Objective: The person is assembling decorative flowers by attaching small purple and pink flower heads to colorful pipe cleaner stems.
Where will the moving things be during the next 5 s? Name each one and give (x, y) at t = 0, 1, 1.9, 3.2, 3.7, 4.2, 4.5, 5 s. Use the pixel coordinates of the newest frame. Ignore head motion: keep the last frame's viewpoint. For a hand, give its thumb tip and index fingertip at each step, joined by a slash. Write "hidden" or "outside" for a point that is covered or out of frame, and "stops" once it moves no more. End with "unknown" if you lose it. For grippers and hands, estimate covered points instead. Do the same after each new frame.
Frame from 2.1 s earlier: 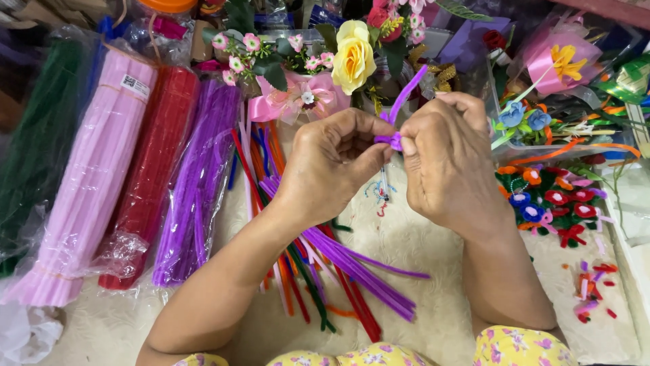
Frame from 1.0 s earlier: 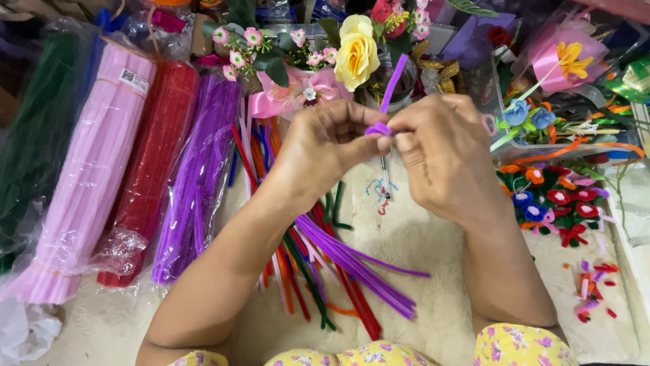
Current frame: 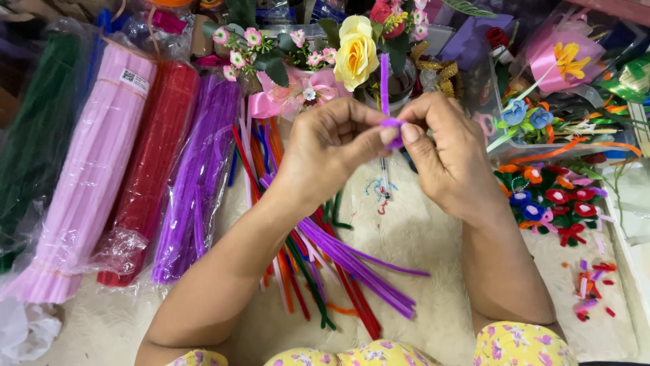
left hand: (392, 136)/(389, 128) (394, 131)/(392, 124) (387, 126)/(383, 131) (387, 123)/(391, 111) (390, 130)/(393, 122) (381, 118)/(382, 122) (385, 124)/(394, 109) (384, 134)/(394, 122)
right hand: (406, 127)/(403, 127) (403, 134)/(399, 130) (400, 134)/(402, 137) (414, 124)/(408, 122) (401, 139)/(403, 141) (402, 139)/(403, 140) (400, 138)/(402, 137) (399, 125)/(396, 127)

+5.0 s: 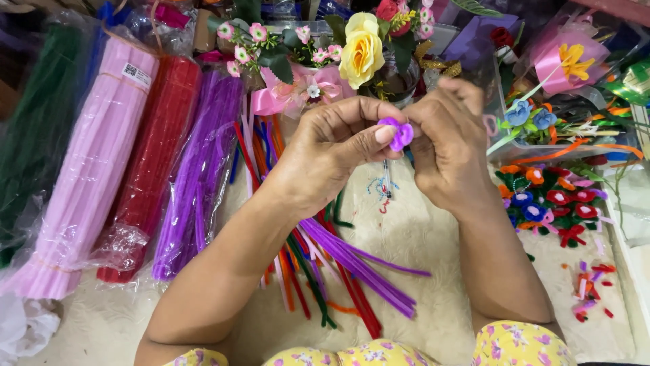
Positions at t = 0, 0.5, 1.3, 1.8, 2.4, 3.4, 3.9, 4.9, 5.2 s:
purple pipe cleaner flower: (397, 133) (413, 105) (382, 132) (378, 139) (378, 171) (361, 186) (369, 196) (362, 174) (368, 171)
left hand: (389, 132)/(400, 120) (377, 110)/(402, 97) (386, 147)/(392, 121) (367, 146)/(392, 121) (371, 175)/(388, 164) (355, 189)/(363, 171) (364, 203)/(373, 176) (290, 180)/(290, 176) (287, 187)/(283, 181)
right hand: (404, 122)/(400, 125) (407, 119)/(392, 107) (387, 139)/(376, 127) (379, 147)/(367, 150) (375, 177)/(369, 186) (368, 192)/(370, 176) (377, 196)/(373, 192) (368, 183)/(358, 183) (373, 179)/(363, 181)

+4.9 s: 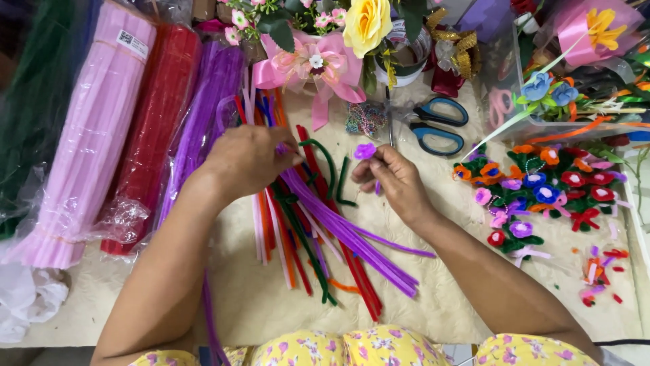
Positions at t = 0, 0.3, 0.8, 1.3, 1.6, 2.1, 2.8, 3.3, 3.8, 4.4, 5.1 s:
bunch of loose purple pipe cleaners: (335, 223) (337, 224) (337, 226) (277, 194) (304, 240) (220, 233) (214, 179) stops
bunch of mixed-color pipe cleaners: (290, 216) (290, 216) (290, 216) (290, 216) (290, 216) (290, 216) (282, 206) (276, 207) (285, 215) (289, 222) (289, 223)
left hand: (291, 157)/(292, 153) (288, 165)/(285, 159) (310, 204)/(320, 201) (259, 157)/(277, 163) (290, 206)/(296, 193) (284, 154)/(288, 122) (268, 149)/(259, 154) (264, 144)/(257, 140) (314, 172)/(316, 158) (307, 161)/(307, 159) (310, 169)/(310, 164)

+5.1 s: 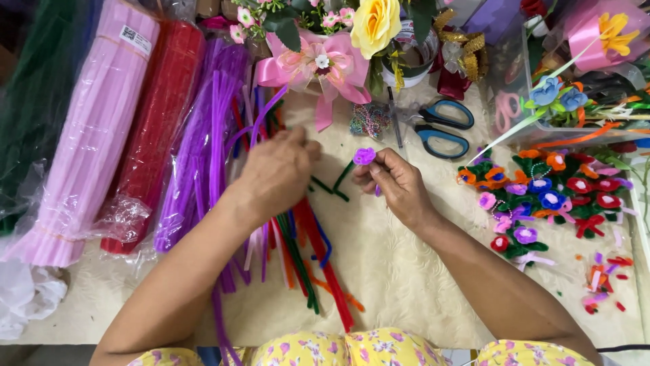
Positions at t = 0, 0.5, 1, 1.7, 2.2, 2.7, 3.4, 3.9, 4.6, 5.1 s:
purple pipe cleaner flower: (365, 157) (370, 154) (362, 155) (342, 159) (348, 154) (350, 153) (347, 156) stops
orange pipe cleaner: hidden hidden hidden hidden hidden hidden (288, 179) (288, 179) (234, 146) (201, 124)
bunch of mixed-color pipe cleaners: (291, 224) (283, 226) (279, 208) (278, 208) (277, 210) (277, 209) (273, 206) (281, 216) (273, 210) (273, 210)
short bent green pipe cleaner: (341, 179) (311, 162) (306, 165) stops
long red pipe cleaner: hidden hidden hidden hidden hidden hidden (268, 227) (268, 227) (197, 228) (242, 284)
left hand: (313, 169)/(313, 164) (300, 199)/(296, 177) (245, 123)/(246, 114) (264, 171)/(266, 147) (270, 163)/(273, 153) (268, 155)/(262, 152) (262, 150)/(251, 147) (291, 160)/(275, 149) (242, 133)/(245, 133) (204, 122)/(208, 121)
right hand: (370, 165)/(362, 169) (376, 161)/(367, 164) (369, 164)/(362, 168) (352, 165)/(343, 169) (360, 162)/(354, 163) (358, 161)/(351, 165) (354, 164)/(349, 169) stops

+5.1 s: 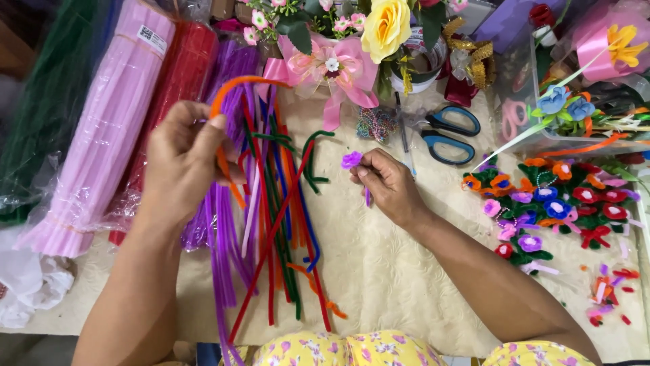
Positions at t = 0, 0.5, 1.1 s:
purple pipe cleaner flower: (351, 161) (353, 175) (367, 176)
orange pipe cleaner: (216, 122) (289, 142) (377, 151)
bunch of mixed-color pipe cleaners: (279, 208) (279, 208) (286, 247)
left hand: (216, 121)/(220, 120) (292, 215)/(294, 224) (312, 214)/(301, 188)
right hand: (359, 169)/(355, 173) (359, 182)/(344, 180) (369, 183)/(367, 190)

